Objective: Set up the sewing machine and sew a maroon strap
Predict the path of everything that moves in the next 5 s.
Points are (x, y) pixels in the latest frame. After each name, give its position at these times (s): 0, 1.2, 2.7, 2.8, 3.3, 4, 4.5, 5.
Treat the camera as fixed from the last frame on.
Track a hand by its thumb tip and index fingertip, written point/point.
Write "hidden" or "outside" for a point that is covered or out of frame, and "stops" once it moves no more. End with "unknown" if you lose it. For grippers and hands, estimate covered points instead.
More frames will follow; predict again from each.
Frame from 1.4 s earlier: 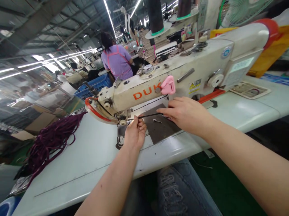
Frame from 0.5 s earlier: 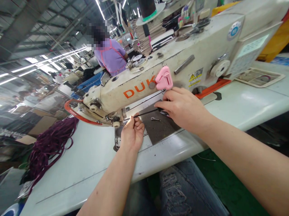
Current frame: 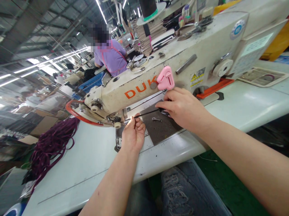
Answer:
right hand: (165, 106)/(156, 106) (161, 109)/(156, 110) stops

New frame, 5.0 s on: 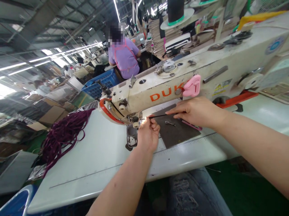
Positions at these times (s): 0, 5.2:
black-handled screwdriver: (169, 114) (181, 114)
left hand: (148, 116)/(152, 116) (143, 182)/(137, 165)
right hand: (176, 114)/(167, 113) (268, 56)/(260, 63)

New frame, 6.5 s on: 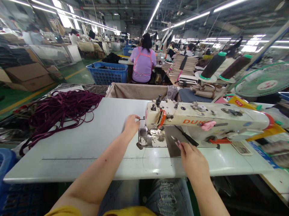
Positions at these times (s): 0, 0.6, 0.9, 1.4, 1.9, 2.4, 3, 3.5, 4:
pink thread snips: (177, 143) (148, 143) (150, 141) (147, 139) (146, 141) (149, 145) (177, 143) (188, 142) hidden
left hand: (136, 122)/(139, 119) (136, 124)/(140, 124) (137, 125)/(141, 125) (145, 129)/(147, 128) (147, 130)/(147, 130) (143, 123)/(145, 127) (144, 130)/(144, 131) (140, 125)/(141, 126) (138, 122)/(138, 123)
right hand: (181, 146)/(180, 144) (151, 145)/(148, 141) (151, 142)/(149, 140) (149, 139)/(147, 137) (148, 140)/(147, 139) (153, 149)/(150, 142) (178, 145)/(177, 140) (191, 144)/(189, 140) (177, 140)/(175, 136)

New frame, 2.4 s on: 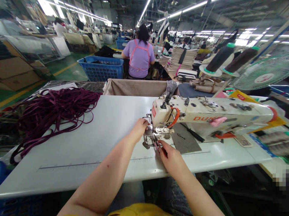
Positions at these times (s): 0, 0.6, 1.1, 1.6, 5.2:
pink thread snips: (156, 144) (184, 140) (194, 138) hidden (190, 139)
left hand: (147, 121)/(149, 125) (148, 128)/(148, 129) (144, 123)/(144, 124) (142, 120)/(141, 121) (122, 172)/(124, 158)
right hand: (160, 148)/(157, 141) (186, 142)/(183, 136) (198, 140)/(194, 136) (184, 137)/(181, 133) (221, 169)/(212, 169)

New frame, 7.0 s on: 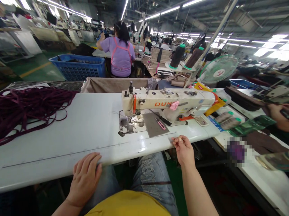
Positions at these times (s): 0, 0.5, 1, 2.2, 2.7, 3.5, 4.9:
dark brown strap: (155, 183) (155, 183) (155, 183) (155, 183) (155, 183) (147, 171) (128, 158)
left hand: (100, 162)/(101, 156) (100, 163)/(102, 155) (99, 165)/(101, 155) (98, 166)/(101, 156) (94, 168)/(102, 156) (137, 171)/(136, 177) (124, 162)/(128, 164)
right hand: (179, 137)/(178, 138) (178, 150)/(178, 152) (160, 161)/(157, 158) (176, 156)/(180, 141) (156, 170)/(152, 171) (156, 170)/(156, 171) (127, 152)/(130, 155)

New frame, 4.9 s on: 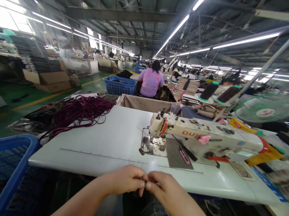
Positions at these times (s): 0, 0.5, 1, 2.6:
dark brown strap: (146, 183) (165, 179) (160, 184) (163, 183)
left hand: (144, 186)/(146, 190) (124, 157)/(123, 161) (147, 171)/(146, 175) (141, 157)/(141, 161)
right hand: (150, 176)/(150, 180) (208, 201)/(215, 215) (187, 183)/(183, 182) (197, 187)/(196, 191)

